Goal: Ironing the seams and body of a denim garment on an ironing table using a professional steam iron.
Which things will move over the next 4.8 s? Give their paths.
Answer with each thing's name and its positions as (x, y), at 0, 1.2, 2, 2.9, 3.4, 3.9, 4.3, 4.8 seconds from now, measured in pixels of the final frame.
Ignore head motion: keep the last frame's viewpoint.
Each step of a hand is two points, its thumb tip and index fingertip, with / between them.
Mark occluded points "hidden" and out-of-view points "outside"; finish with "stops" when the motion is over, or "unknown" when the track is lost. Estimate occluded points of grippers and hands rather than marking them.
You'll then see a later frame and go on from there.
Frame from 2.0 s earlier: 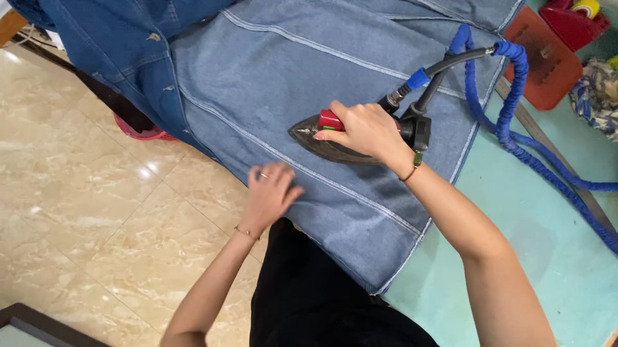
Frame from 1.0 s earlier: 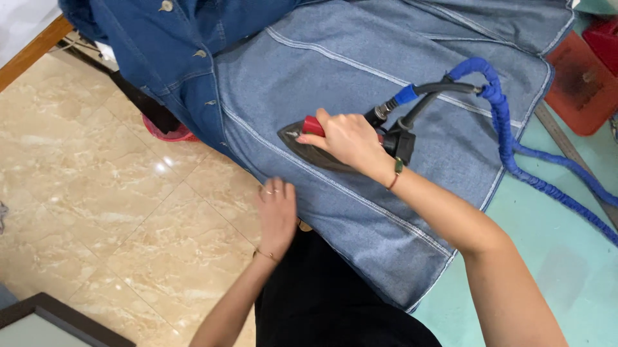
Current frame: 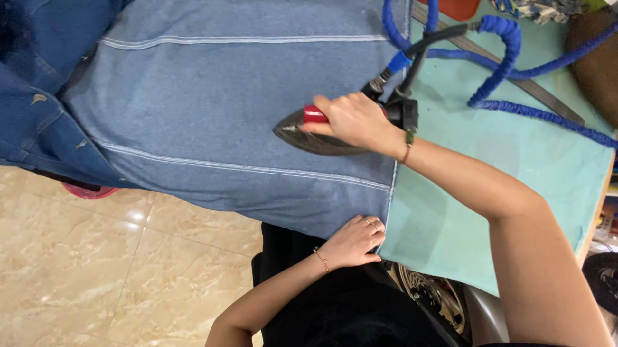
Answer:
steam iron with red handle and blue hose: (340, 130) (408, 146) (401, 108) (343, 66) (333, 141) (293, 61) (281, 87) (281, 107)
left hand: (378, 264)/(378, 243) (377, 226)/(380, 204) (370, 216)/(371, 203) (341, 200)/(333, 180) (337, 205)/(336, 191) (338, 207)/(337, 192) (340, 202)/(338, 187) (335, 193)/(331, 178)
right hand: (303, 130)/(326, 110) (379, 140)/(405, 130) (369, 97)/(390, 88) (301, 45)/(330, 40) (294, 150)/(316, 127) (240, 50)/(273, 30) (237, 86)/(259, 66) (236, 113)/(263, 90)

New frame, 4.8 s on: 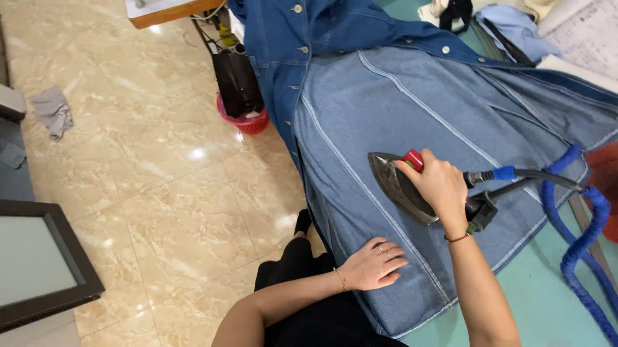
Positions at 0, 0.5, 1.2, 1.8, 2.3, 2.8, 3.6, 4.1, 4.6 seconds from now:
steam iron with red handle and blue hose: (425, 188) (429, 179) (418, 184) (351, 154) (363, 178) (389, 153) (349, 157) (397, 163) (403, 129)
left hand: (398, 280)/(406, 266) (374, 245)/(371, 216) (298, 157)/(293, 145) (284, 121)/(279, 93) (339, 103)/(342, 90) (320, 106)/(325, 91) (286, 141)/(291, 126) (299, 179)/(304, 158) (300, 181)/(306, 159)
right hand: (394, 165)/(422, 167) (405, 150)/(431, 157) (404, 156)/(429, 168) (325, 134)/(350, 136) (335, 161)/(360, 161) (366, 129)/(394, 133) (323, 133)/(347, 139) (392, 136)/(413, 145) (384, 99)/(409, 107)

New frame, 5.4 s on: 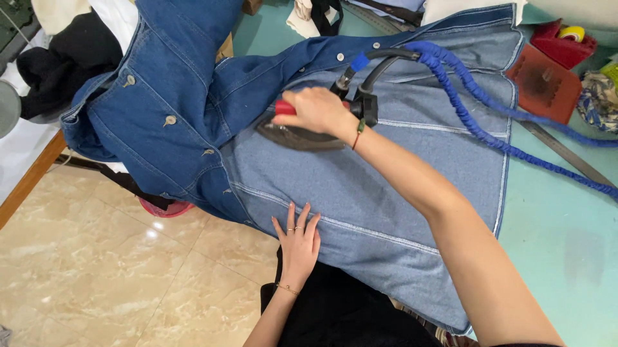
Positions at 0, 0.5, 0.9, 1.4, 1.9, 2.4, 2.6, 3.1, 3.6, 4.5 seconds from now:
steam iron with red handle and blue hose: (314, 123) (380, 190) (438, 182) (455, 162) (550, 236) (585, 205) (596, 179) (615, 268) (602, 344) (602, 344)
blue denim buttoned garment: (299, 159) (299, 159) (299, 159) (299, 159) (299, 159) (299, 159) (299, 159) (299, 159) (299, 159) (312, 149)
left hand: (317, 230)/(318, 215) (342, 244)/(344, 231) (373, 259)/(374, 244) (402, 271)/(396, 246) (432, 275)/(434, 254) (445, 281)/(447, 253) (447, 280)/(450, 253) (446, 279)/(448, 253) (311, 219)/(289, 203) (216, 175)/(217, 177)
right hand: (274, 120)/(295, 103) (342, 194)/(358, 175) (397, 172)/(418, 162) (402, 147)/(419, 136) (485, 230)/(505, 211) (518, 180)/(545, 179) (535, 143)/(556, 145) (564, 229)/(582, 229) (562, 278)/(595, 280) (411, 316)/(413, 309)

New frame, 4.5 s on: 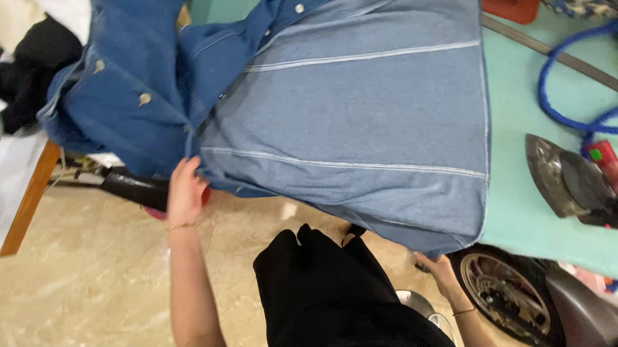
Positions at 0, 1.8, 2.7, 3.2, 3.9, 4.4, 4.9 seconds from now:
blue denim buttoned garment: (285, 116) (311, 31) (296, 85) (303, 90) (313, 92) (310, 94) (325, 95)
left hand: (192, 162)/(194, 163) (88, 4)/outside (177, 145)/(175, 151) (256, 178)/(235, 178) (484, 211)/(489, 178) (485, 209)/(490, 176) (494, 172)/(507, 142)
right hand: (417, 253)/(418, 246) (567, 84)/(566, 78) (470, 190)/(494, 190) (498, 165)/(487, 173) (503, 97)/(491, 100) (495, 81)/(505, 77) (496, 119)/(494, 123)

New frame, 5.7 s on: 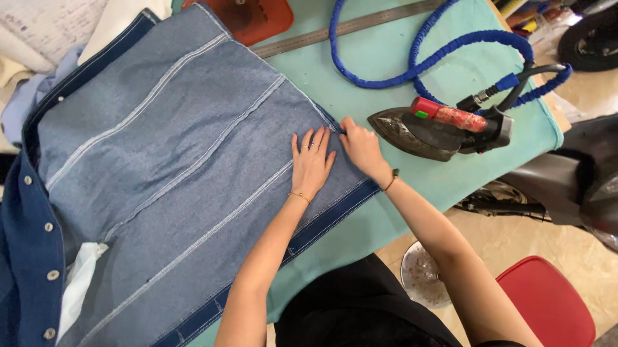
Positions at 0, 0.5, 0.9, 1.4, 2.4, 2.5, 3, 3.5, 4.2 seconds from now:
steam iron with red handle and blue hose: (439, 128) (439, 128) (439, 128) (423, 131) (397, 192) (393, 185) (362, 162) (363, 144) (365, 138)
blue denim buttoned garment: (164, 183) (164, 188) (164, 181) (166, 174) (166, 174) (166, 174) (166, 174) (166, 174) (167, 165)
left hand: (334, 153)/(327, 129) (337, 163)/(344, 142) (348, 181)/(352, 164) (344, 188)/(354, 173) (313, 146)/(314, 126) (312, 144)/(315, 125) (299, 127)/(307, 123) (271, 82)/(274, 73) (286, 94)/(284, 88)
right hand: (340, 136)/(344, 127) (363, 175)/(370, 162) (359, 176)/(362, 172) (410, 122)/(423, 98) (381, 176)/(398, 164) (375, 170)/(391, 157) (349, 144)/(366, 136) (348, 131)/(366, 124) (349, 130)/(367, 122)

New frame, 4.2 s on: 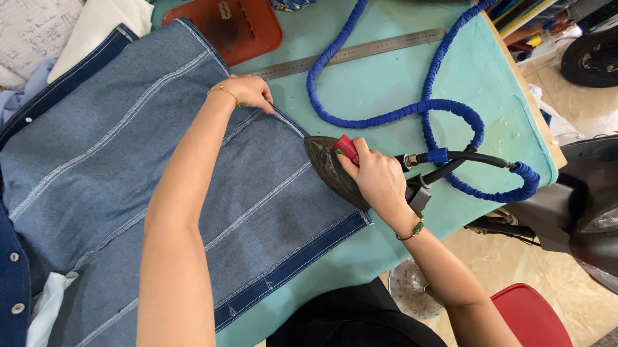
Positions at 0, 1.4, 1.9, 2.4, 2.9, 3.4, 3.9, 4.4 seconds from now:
steam iron with red handle and blue hose: (357, 173) (352, 156) (335, 140) (334, 136) (320, 118) (308, 111) (297, 119) (311, 128)
blue denim buttoned garment: (145, 198) (138, 210) stops
left hand: (271, 115)/(268, 107) (269, 102)/(259, 85) (262, 126)/(256, 104) (262, 118)/(263, 97) (267, 134)/(247, 107) (232, 176)/(194, 162) (308, 197)/(275, 178) (380, 213)/(354, 191)
right hand: (339, 156)/(358, 147) (329, 140)/(350, 130) (310, 120)/(333, 111) (310, 120)/(332, 108) (292, 98)/(313, 90) (275, 111)/(290, 88) (261, 120)/(276, 97) (288, 140)/(290, 118)

